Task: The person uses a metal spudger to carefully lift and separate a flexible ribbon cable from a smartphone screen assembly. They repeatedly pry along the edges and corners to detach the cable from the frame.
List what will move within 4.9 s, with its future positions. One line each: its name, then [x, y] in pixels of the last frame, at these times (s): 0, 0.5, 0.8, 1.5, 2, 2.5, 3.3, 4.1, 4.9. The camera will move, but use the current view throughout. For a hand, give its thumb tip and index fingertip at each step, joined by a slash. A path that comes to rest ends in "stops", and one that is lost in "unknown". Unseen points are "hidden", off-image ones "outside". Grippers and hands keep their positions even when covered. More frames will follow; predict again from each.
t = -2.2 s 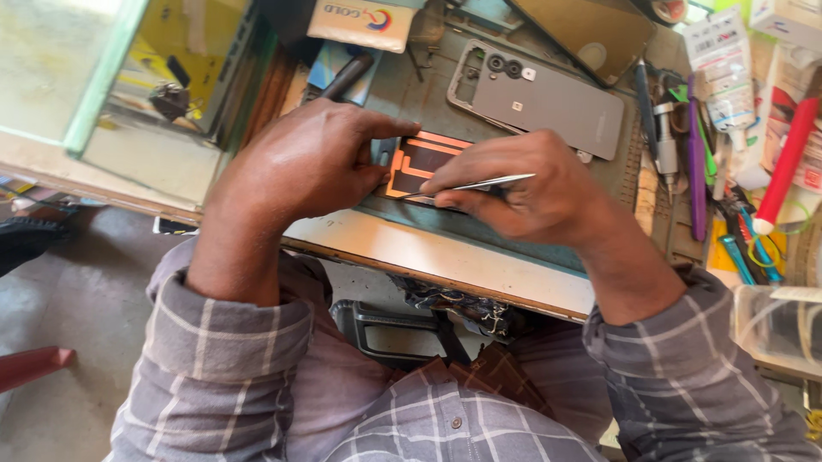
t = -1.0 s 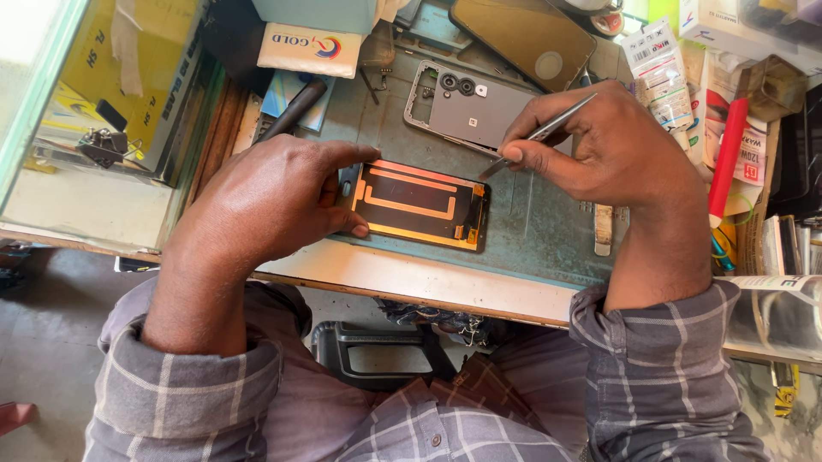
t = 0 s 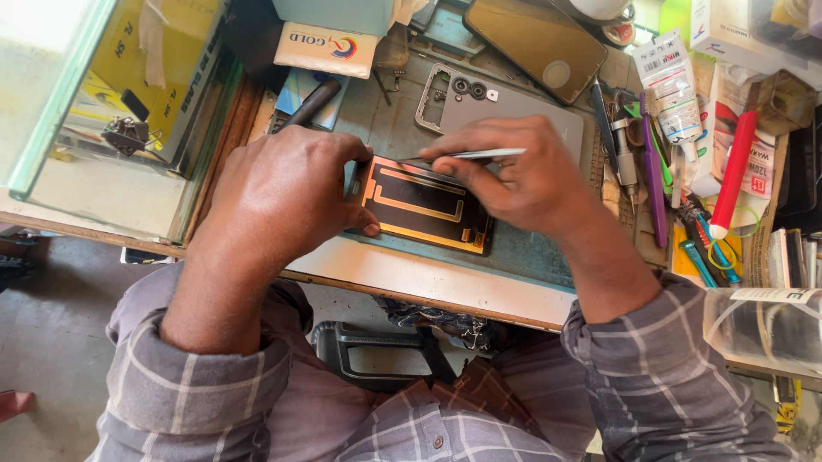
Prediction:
phone screen assembly with orange strips: [421, 208] [421, 207] [424, 204] [434, 204] [435, 204] [436, 203] [439, 200] [440, 205] [436, 206]
metal tweezers: [465, 155] [454, 152] [482, 144] [487, 147] [556, 139] [533, 133] [534, 131] [518, 181] [527, 175]
left hand: [372, 224]/[363, 162] [372, 223]/[367, 164] [368, 221]/[367, 171] [374, 222]/[368, 162] [376, 225]/[373, 160] [375, 227]/[370, 161] [375, 227]/[371, 158] stops
right hand: [433, 170]/[426, 158] [432, 163]/[424, 153] [446, 152]/[438, 148] [451, 156]/[448, 155] [524, 156]/[525, 163] [503, 149]/[509, 152] [507, 143]/[529, 150] [512, 218]/[509, 197] [525, 212]/[516, 194]

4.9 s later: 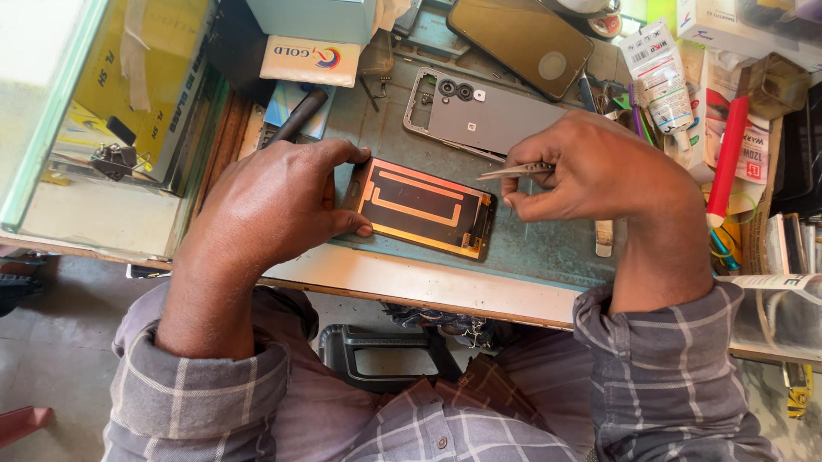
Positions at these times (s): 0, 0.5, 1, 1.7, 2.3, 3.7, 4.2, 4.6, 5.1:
metal tweezers: [516, 171] [507, 168] [460, 187] [473, 162] [480, 150] [477, 152] [459, 143] [454, 148] [479, 123]
left hand: [360, 229]/[359, 157] [362, 219]/[364, 151] [435, 199]/[429, 171] [404, 158]/[383, 149] [404, 232]/[386, 232] [404, 239]/[372, 159] [406, 240]/[365, 160] [408, 238]/[375, 158] [405, 235]/[393, 154]
right hand: [516, 208]/[507, 190] [499, 196]/[501, 185] [451, 196]/[465, 182] [458, 173]/[437, 157] [458, 156]/[438, 129] [452, 172]/[450, 159] [460, 159]/[455, 135] [462, 164]/[453, 138] [464, 144]/[459, 115]

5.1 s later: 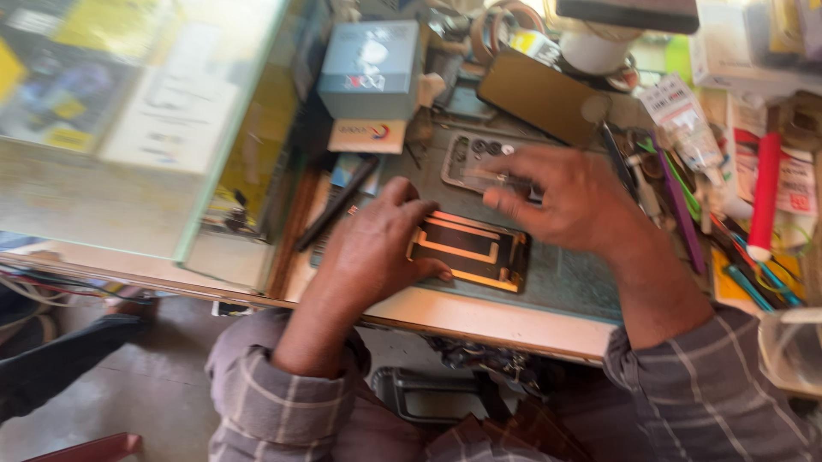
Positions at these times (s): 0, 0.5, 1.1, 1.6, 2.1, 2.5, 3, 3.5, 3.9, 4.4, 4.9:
phone screen assembly with orange strips: [462, 250] [464, 249] [461, 251] [460, 250] [473, 235] [477, 233] [486, 223] [484, 222] [478, 221] [480, 222] [471, 219]
metal tweezers: [503, 180] [514, 190] [494, 220] [487, 219] [518, 201] [521, 197] [590, 178] [552, 162] [606, 155] [557, 164] [535, 171]
left hand: [444, 277]/[432, 208] [434, 275]/[431, 204] [423, 278]/[419, 204] [420, 279]/[408, 212] [434, 233]/[434, 206] [436, 211]/[434, 206] [440, 199]/[440, 188] [443, 197]/[444, 186] [440, 195]/[439, 184] [434, 196]/[440, 181] [426, 193]/[435, 182]
right hand: [491, 198]/[487, 173] [504, 216]/[511, 187] [487, 258]/[489, 220] [480, 253]/[487, 216] [500, 235]/[513, 219] [503, 231]/[518, 216] [601, 193]/[546, 185] [522, 180]/[516, 167] [627, 113]/[586, 132] [520, 166]/[522, 163] [505, 181]/[520, 164]

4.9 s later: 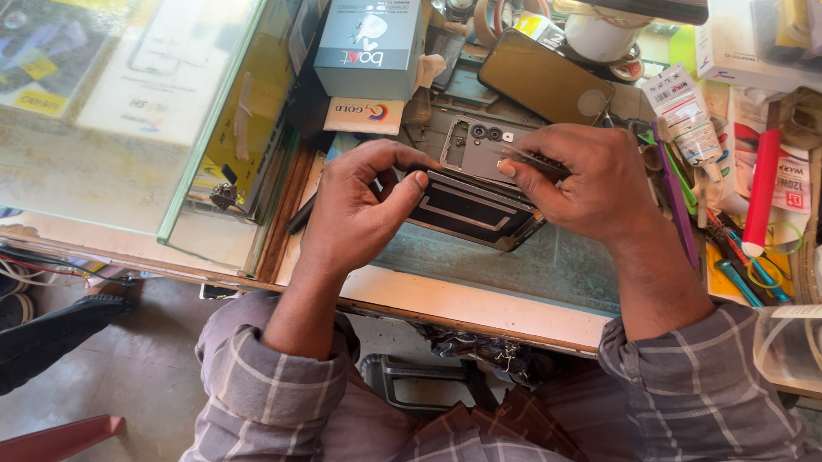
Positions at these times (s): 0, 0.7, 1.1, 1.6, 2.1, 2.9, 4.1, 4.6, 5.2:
metal tweezers: [534, 160] [546, 159] [547, 161] [545, 186] [533, 189] [529, 185] [523, 193] [533, 187] [537, 185]
left hand: [422, 178]/[431, 167] [413, 174]/[416, 171] [409, 171]/[409, 165] [408, 174]/[408, 168] [405, 172]/[408, 167] [404, 170]/[409, 162] [405, 171]/[412, 161] [402, 177]/[415, 160] [404, 184]/[419, 164]
right hand: [504, 169]/[519, 152] [513, 154]/[508, 146] [522, 171]/[519, 166] [525, 223]/[532, 205] [515, 228]/[521, 208] [516, 209]/[531, 205] [509, 216]/[513, 214] [514, 210]/[512, 202] [520, 214]/[515, 207]

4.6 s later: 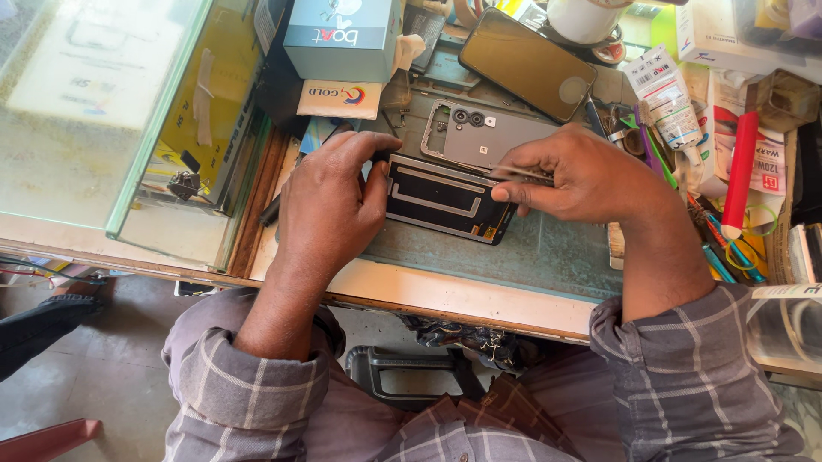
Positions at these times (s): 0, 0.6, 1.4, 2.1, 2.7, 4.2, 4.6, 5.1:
phone screen assembly with orange strips: [441, 199] [447, 208] [461, 225] [457, 225] [448, 231] stops
metal tweezers: [519, 175] [522, 172] [508, 137] [511, 130] [455, 174] [470, 212] [468, 216] [473, 189]
left hand: [382, 165]/[395, 147] [384, 173]/[399, 151] [400, 195]/[419, 175] [384, 218]/[364, 209] [383, 231]/[356, 221] stops
right hand: [499, 198]/[497, 191] [505, 203]/[500, 196] [502, 163]/[487, 128] [469, 162]/[462, 148] [428, 203]/[418, 195] [432, 232]/[429, 220] [433, 234]/[433, 222] [433, 204]/[434, 195]

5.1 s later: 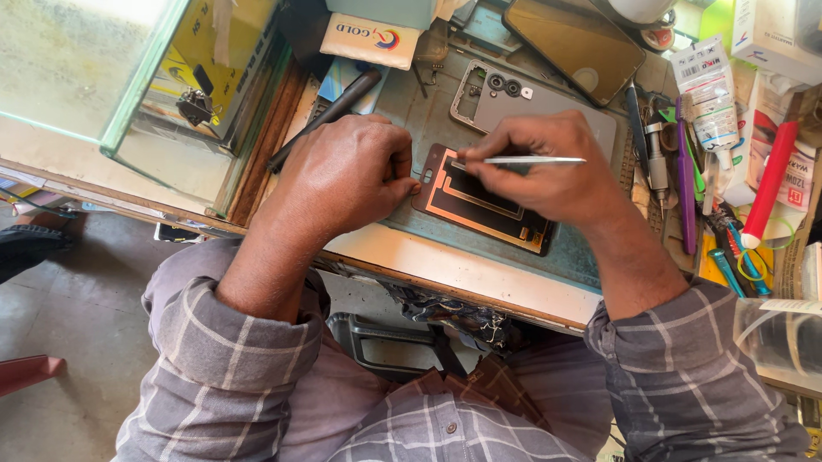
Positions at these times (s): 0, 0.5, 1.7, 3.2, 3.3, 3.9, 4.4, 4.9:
metal tweezers: [519, 159] [513, 166] [521, 164] [523, 158] [524, 158] [523, 158] [525, 172] [523, 186]
right hand: [473, 170]/[475, 161] [477, 168]/[480, 157] [474, 163]/[482, 163] [481, 158]/[488, 156] [481, 158]/[489, 158] [478, 159]/[487, 159] [475, 178]/[484, 172] [479, 191]/[485, 182]

